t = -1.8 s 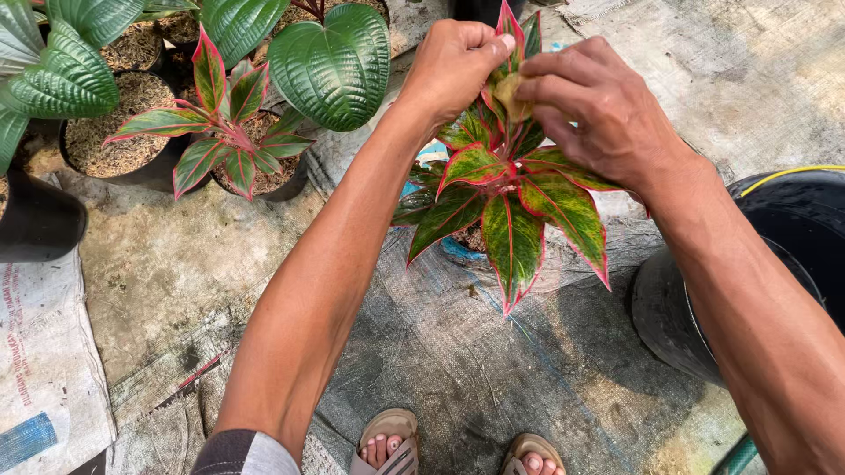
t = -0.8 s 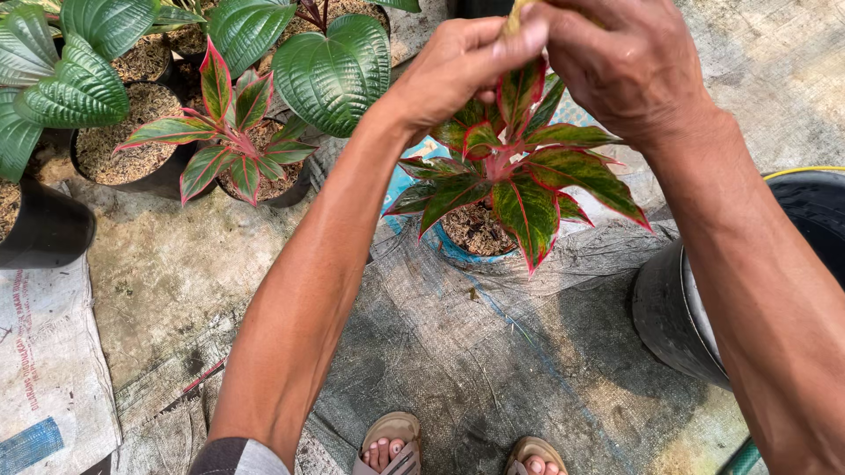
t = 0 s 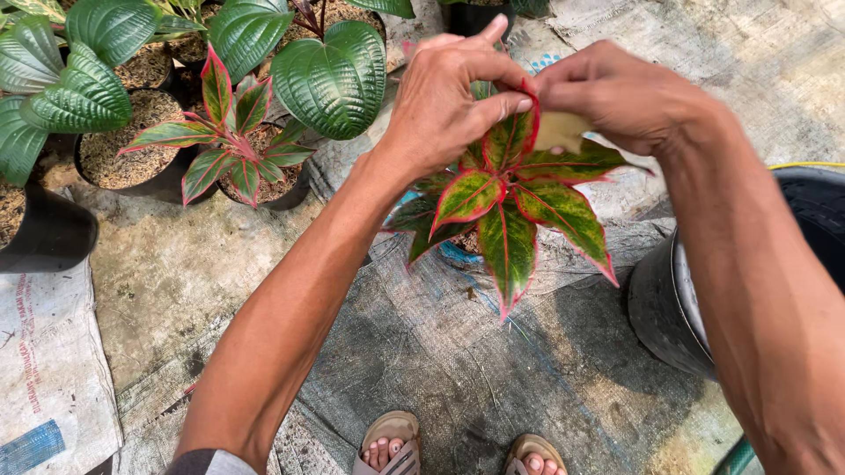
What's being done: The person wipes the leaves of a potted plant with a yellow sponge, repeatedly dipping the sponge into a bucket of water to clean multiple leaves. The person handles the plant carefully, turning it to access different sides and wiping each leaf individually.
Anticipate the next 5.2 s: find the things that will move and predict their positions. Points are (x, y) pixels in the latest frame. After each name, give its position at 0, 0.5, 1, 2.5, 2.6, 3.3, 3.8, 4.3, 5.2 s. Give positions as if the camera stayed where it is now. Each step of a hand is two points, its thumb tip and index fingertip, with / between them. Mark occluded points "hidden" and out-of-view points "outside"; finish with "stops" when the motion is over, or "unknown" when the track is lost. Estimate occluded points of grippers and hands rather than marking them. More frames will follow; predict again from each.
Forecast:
yellow sponge: (560, 131) (555, 82) (753, 52) (534, 172) (529, 158) (507, 138) (409, 166) (307, 196) hidden
larger potted plant with red-edged leaves: (499, 193) (500, 185) (486, 172) (466, 100) (461, 81) (466, 68) (464, 97) stops
smaller potted plant with red-edged leaves: (243, 148) (243, 148) (243, 148) (243, 148) (243, 148) (243, 148) (243, 148) (244, 153) (412, 186)
left hand: (525, 108)/(527, 88) (526, 114)/(553, 18) (394, 10)/(384, 30) (433, 154)/(421, 142) (430, 134)/(424, 121) (429, 111)/(423, 104) (303, 243)/(305, 240) (203, 189)/(210, 182) (368, 242)/(355, 223)
right hand: (533, 101)/(527, 118) (563, 49)/(555, 61) (749, 41)/(731, 31) (523, 132)/(515, 135) (517, 114)/(508, 117) (507, 106)/(504, 102) (388, 185)/(403, 195) (293, 170)/(297, 164) (457, 208)/(459, 195)

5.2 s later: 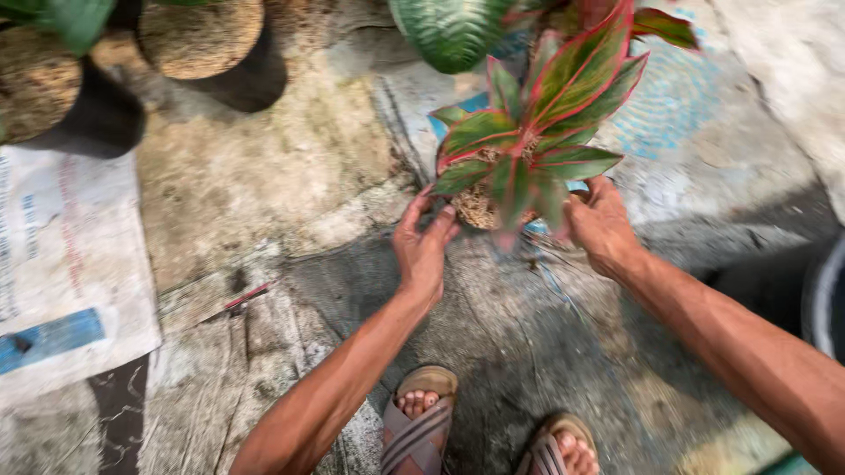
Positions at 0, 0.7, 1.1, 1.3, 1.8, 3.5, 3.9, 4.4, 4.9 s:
yellow sponge: hidden (652, 270) (644, 285) (641, 286) (643, 290) outside outside outside (842, 247)
smaller potted plant with red-edged leaves: (508, 161) (617, 217) (632, 215) (634, 213) (632, 215) (640, 208) stops
left hand: (450, 212)/(438, 189) (560, 259)/(556, 235) (582, 261)/(579, 239) (574, 248)/(576, 235) (566, 227)/(581, 213) (578, 334)/(599, 315) (553, 305)/(561, 296) (521, 221)/(540, 232) (589, 228)/(570, 204)
right hand: (551, 194)/(553, 180) (645, 235)/(640, 226) (653, 252)/(656, 234) (651, 255)/(655, 236) (649, 255)/(653, 241) outside outside (809, 360)/(784, 346) (813, 249)/(809, 224)

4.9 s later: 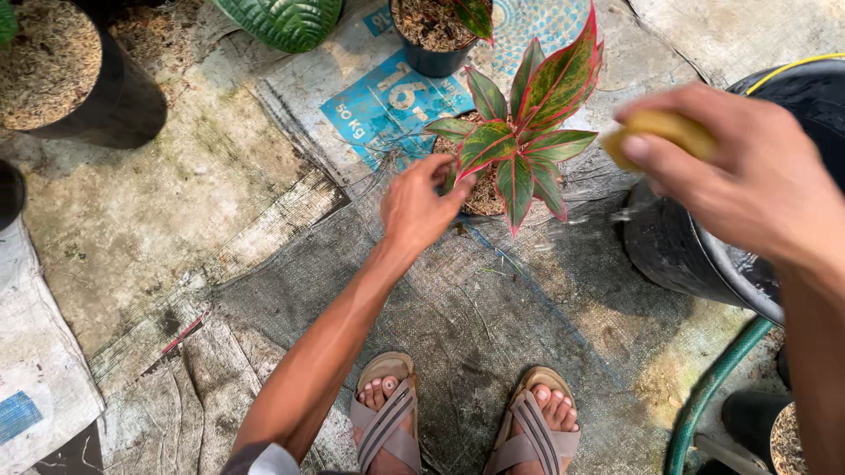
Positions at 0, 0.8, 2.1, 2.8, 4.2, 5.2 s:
yellow sponge: (660, 139) (483, 276) hidden (489, 236) (503, 178) (476, 234)
smaller potted plant with red-edged leaves: (502, 148) (500, 155) (497, 158) (488, 161) (492, 147) (489, 158)
left hand: (469, 179)/(449, 160) (485, 193)/(492, 182) (477, 192)/(487, 195) (474, 198)/(479, 213) (510, 200)/(509, 163) (451, 178)/(493, 163)
right hand: (636, 147)/(632, 124) (484, 279)/(468, 256) (515, 189)/(504, 186) (499, 201)/(490, 199) (523, 197)/(513, 170) (493, 284)/(478, 247)

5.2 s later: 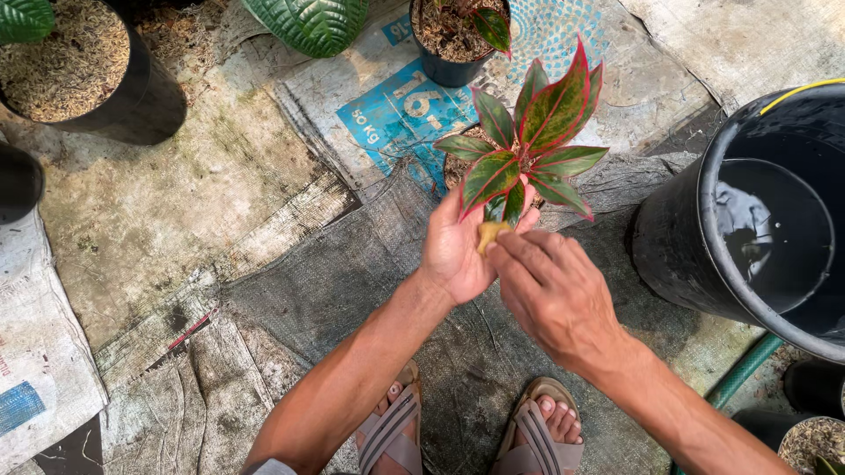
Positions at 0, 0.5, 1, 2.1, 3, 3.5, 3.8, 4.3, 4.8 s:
yellow sponge: (492, 235) (541, 222) (536, 240) (576, 280) (612, 285) (624, 232) (584, 226) (545, 222) (508, 218)
left hand: (468, 181)/(510, 167) (501, 207)/(509, 204) (512, 216)/(504, 196) (467, 218)/(499, 222) (392, 266)/(409, 268) (549, 210)/(544, 201) (525, 224)/(524, 222) (512, 230)/(502, 186) (484, 212)/(509, 204)
right hand: (507, 285)/(494, 248) (538, 203)/(517, 200) (531, 240)/(521, 209) (605, 296)/(586, 257) (632, 283)/(610, 250) (646, 223)/(634, 202) (582, 231)/(582, 202) (514, 193)/(510, 171) (518, 246)/(513, 217)

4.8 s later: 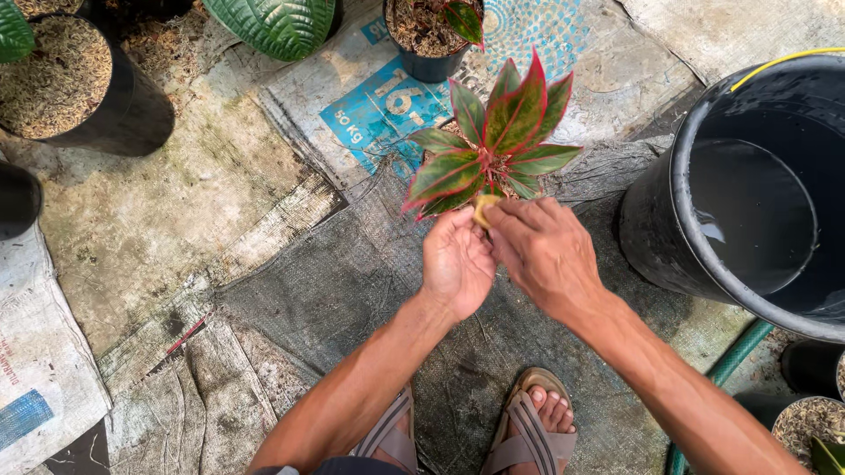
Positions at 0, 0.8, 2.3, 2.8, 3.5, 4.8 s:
yellow sponge: (486, 210) (505, 207) hidden (512, 163) hidden (526, 240)
left hand: (465, 206)/(491, 196) (488, 213)/(496, 214) (443, 168)/(455, 175) (439, 170)/(454, 179) (447, 190)/(460, 188) (429, 202)/(447, 214)
right hand: (498, 238)/(491, 209) (511, 189)/(496, 189) (500, 127)/(486, 118) (511, 166)/(504, 153) (482, 172)/(489, 159) (518, 244)/(521, 214)

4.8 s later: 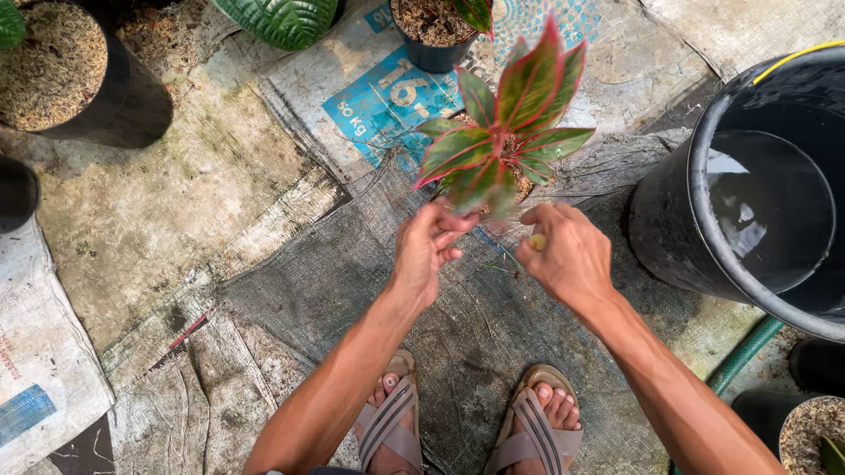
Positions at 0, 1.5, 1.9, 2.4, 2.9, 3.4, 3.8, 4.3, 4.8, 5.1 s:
yellow sponge: (536, 243) (775, 143) (781, 152) (791, 165) (488, 198) (456, 242) (490, 241) (481, 219) (547, 238) (559, 222)
smaller potted plant with red-edged leaves: (496, 152) (456, 144) (462, 148) (463, 145) (469, 154) (466, 155) (473, 151) (464, 157) stops
left hand: (437, 203)/(455, 214) (442, 200)/(453, 193) (461, 182)/(470, 181) (470, 189)/(468, 180) (471, 212)/(476, 195) (454, 194)/(478, 192) (461, 195)/(468, 199) (464, 199)/(473, 206) (488, 237)/(497, 241) (502, 206)/(508, 198)
right hand: (528, 247)/(532, 216) (804, 118)/(793, 127) (697, 256)/(682, 239) (776, 166)/(773, 145) (484, 206)/(477, 179) (478, 262)/(465, 239) (496, 227)/(493, 232) (488, 202)/(477, 194) (569, 234)/(554, 222) (566, 211)/(560, 198)

